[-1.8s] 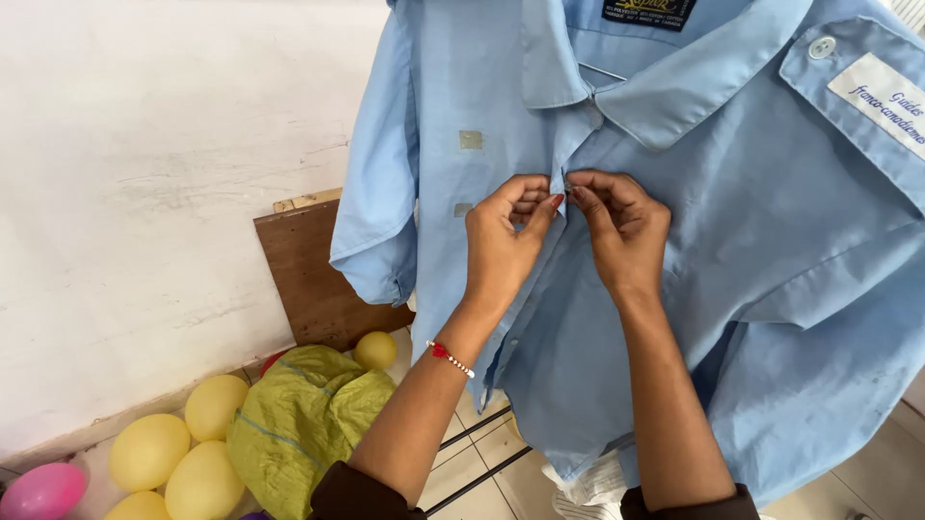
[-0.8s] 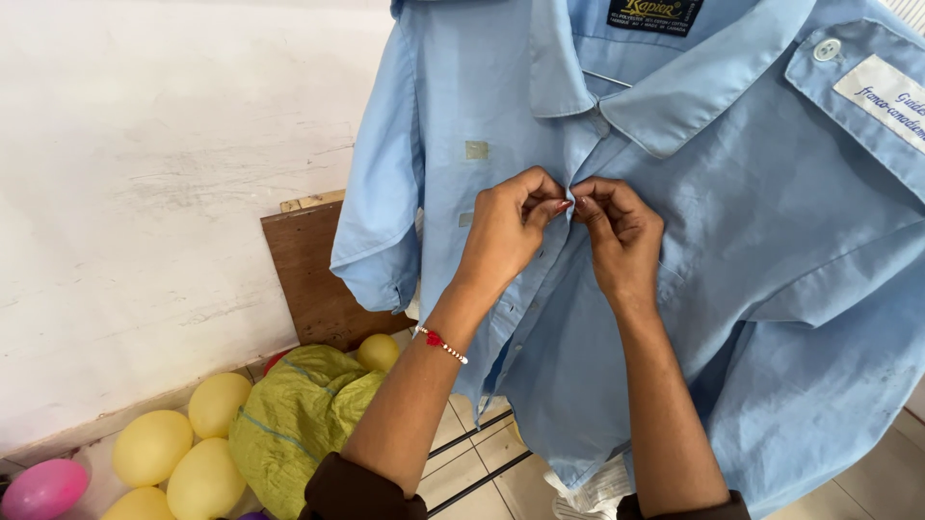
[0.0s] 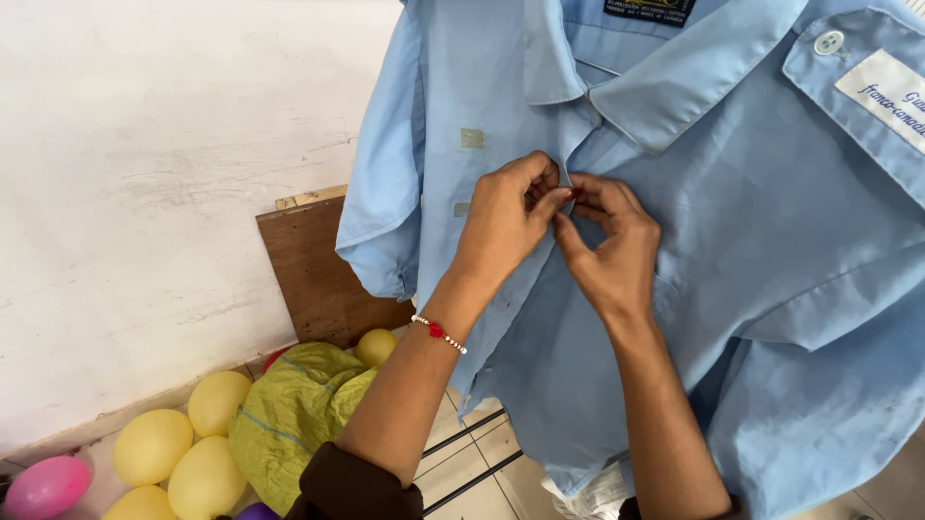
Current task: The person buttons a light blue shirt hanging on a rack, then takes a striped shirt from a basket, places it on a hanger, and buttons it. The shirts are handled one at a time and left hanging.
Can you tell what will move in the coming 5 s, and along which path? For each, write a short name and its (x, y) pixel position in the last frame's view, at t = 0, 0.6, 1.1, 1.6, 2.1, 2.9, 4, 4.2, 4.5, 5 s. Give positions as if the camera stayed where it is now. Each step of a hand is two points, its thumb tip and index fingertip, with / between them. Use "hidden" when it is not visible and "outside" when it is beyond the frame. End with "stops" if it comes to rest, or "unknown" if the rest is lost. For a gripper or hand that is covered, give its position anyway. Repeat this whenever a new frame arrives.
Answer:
light blue button-up shirt: (668, 202) (674, 207) (672, 207) (672, 211) (672, 216) (653, 219) (642, 219) (645, 219) (650, 218) (642, 221)
left hand: (570, 191)/(554, 186) (565, 197)/(563, 193) (562, 197)/(557, 194) (568, 203)/(569, 199) (568, 203)/(570, 203) (564, 234)/(544, 223) (517, 260)/(510, 264) (515, 262)/(515, 252) (518, 266)/(519, 250) (522, 269)/(519, 259)
right hand: (558, 212)/(570, 175) (577, 199)/(583, 187) (580, 201)/(581, 190) (578, 216)/(580, 202) (580, 217)/(590, 219) (551, 244)/(558, 233) (540, 264)/(546, 245) (537, 259)/(544, 243) (538, 256)/(546, 248) (540, 262)/(544, 255)

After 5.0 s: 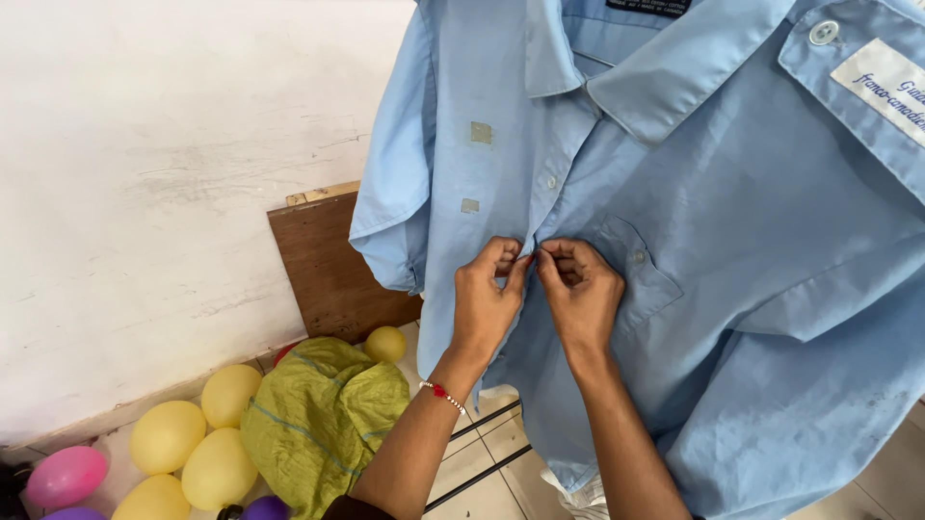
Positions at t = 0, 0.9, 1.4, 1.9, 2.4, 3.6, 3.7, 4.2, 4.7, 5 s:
left hand: (525, 259)/(523, 249) (529, 260)/(523, 250) (532, 261)/(523, 246) (519, 266)/(531, 251) (532, 261)/(536, 258) (533, 261)/(535, 260) (528, 263)/(533, 262) (524, 265)/(534, 261) (542, 268)/(534, 258) (554, 291)/(527, 272)
right hand: (543, 252)/(547, 245) (545, 256)/(539, 246) (545, 254)/(541, 244) (549, 255)/(546, 247) (548, 260)/(540, 252) (541, 269)/(542, 261) (540, 271)/(541, 261) (552, 276)/(548, 268) (533, 286)/(539, 282) (538, 301)/(542, 295)

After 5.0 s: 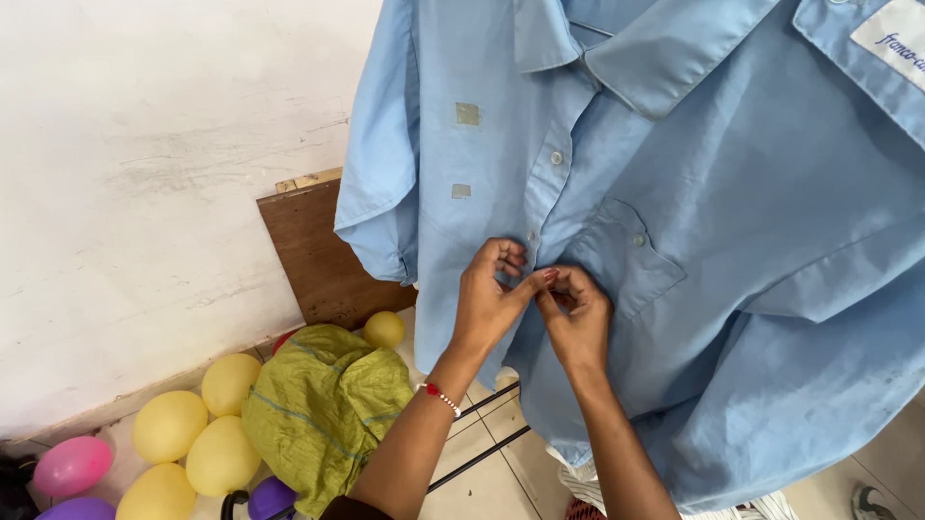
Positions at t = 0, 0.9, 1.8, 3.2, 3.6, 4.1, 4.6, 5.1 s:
left hand: (552, 272)/(523, 253) (506, 286)/(510, 273) (516, 291)/(517, 285) (510, 295)/(519, 289) (508, 299)/(521, 294) (512, 293)/(517, 289) stops
right hand: (536, 283)/(540, 277) (519, 287)/(527, 274) (531, 288)/(530, 281) (532, 289)/(529, 280) (534, 288)/(532, 276) (531, 311)/(521, 276) (529, 296)/(525, 282) (533, 298)/(528, 290)

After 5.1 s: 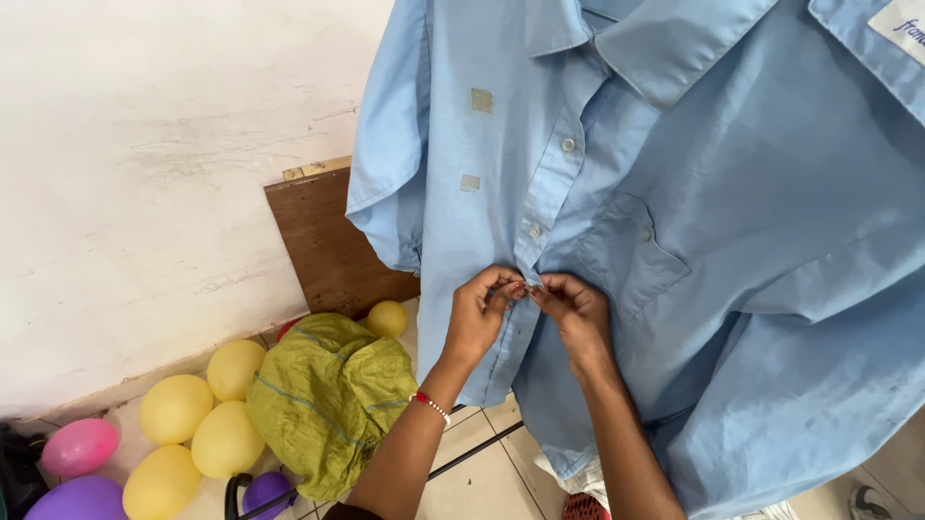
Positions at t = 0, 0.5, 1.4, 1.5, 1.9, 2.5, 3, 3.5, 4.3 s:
left hand: (517, 284)/(523, 283) (532, 283)/(521, 286) (524, 284)/(517, 282) (536, 300)/(517, 285) (523, 309)/(508, 310) (508, 308)/(508, 300) (507, 322)/(508, 320) (504, 322)/(500, 323) (498, 326)/(493, 322)
right hand: (536, 291)/(531, 283) (531, 290)/(530, 285) (529, 315)/(526, 292) (536, 317)/(525, 290) (536, 319)/(531, 299) (529, 316)/(532, 308) (529, 318)/(525, 315) (519, 323)/(523, 314) (517, 333)/(520, 324)

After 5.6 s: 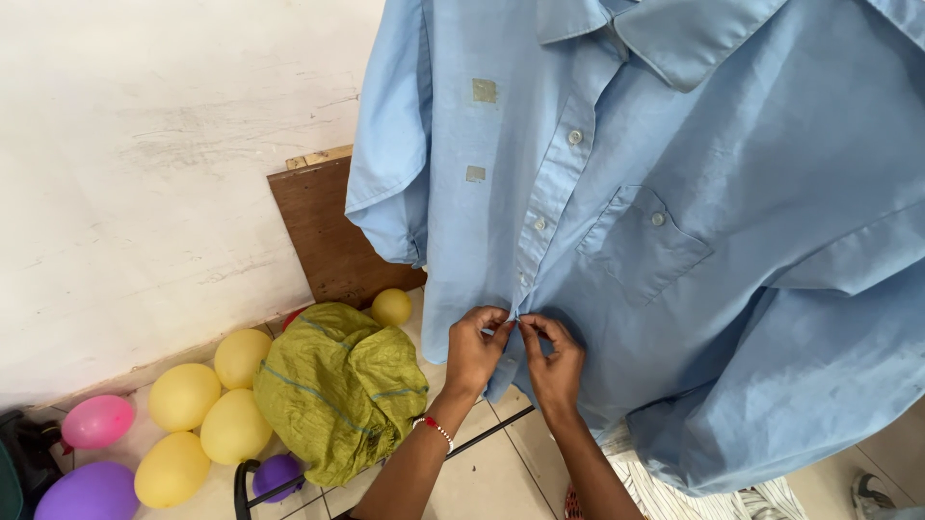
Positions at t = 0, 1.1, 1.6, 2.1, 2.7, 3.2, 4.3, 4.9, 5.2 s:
left hand: (509, 322)/(509, 316) (506, 330)/(514, 317) (515, 318)/(519, 315) (515, 312)/(516, 314) (512, 315)/(509, 315) (511, 314)/(510, 315) (509, 324)/(509, 327) (507, 360)/(495, 350) (501, 362)/(492, 349)
right hand: (526, 324)/(525, 315) (527, 322)/(528, 312) (528, 321)/(529, 311) (526, 320)/(525, 305) (521, 320)/(527, 309) (526, 327)/(526, 321) (516, 329)/(514, 323) (512, 351)/(512, 350) (509, 361)/(513, 353)

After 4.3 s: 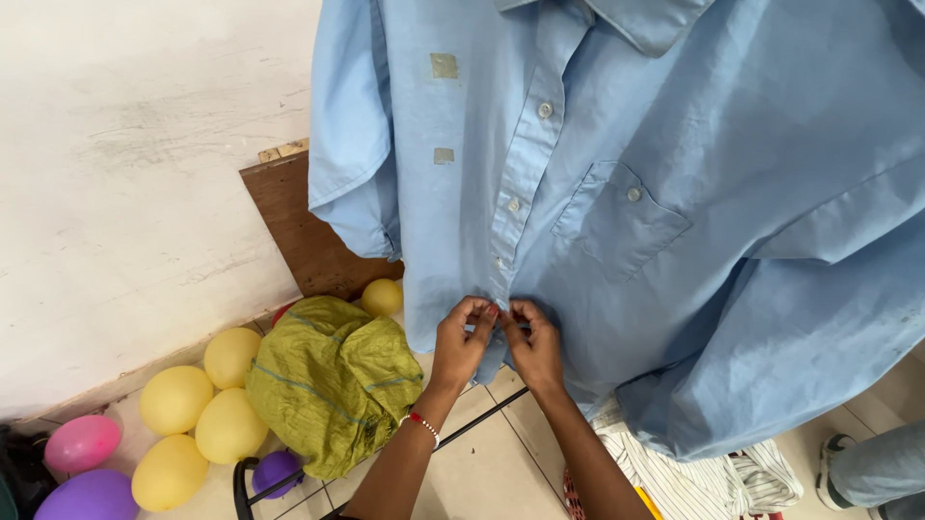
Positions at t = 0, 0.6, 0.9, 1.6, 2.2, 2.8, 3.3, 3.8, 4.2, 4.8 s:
left hand: (495, 310)/(496, 313) (497, 346)/(484, 337) (490, 348)/(481, 336) (485, 347)/(479, 345) (481, 346)/(476, 341) (480, 349)/(478, 338) (482, 351)/(481, 344) (482, 348)/(478, 338) (484, 350)/(483, 341) (477, 351)/(485, 346)
right hand: (503, 315)/(501, 309) (502, 336)/(501, 336) (500, 346)/(503, 338) (494, 344)/(495, 339) (496, 343)/(499, 340) (491, 346)/(491, 338) (498, 341)/(500, 333) (491, 346)/(495, 338) stops

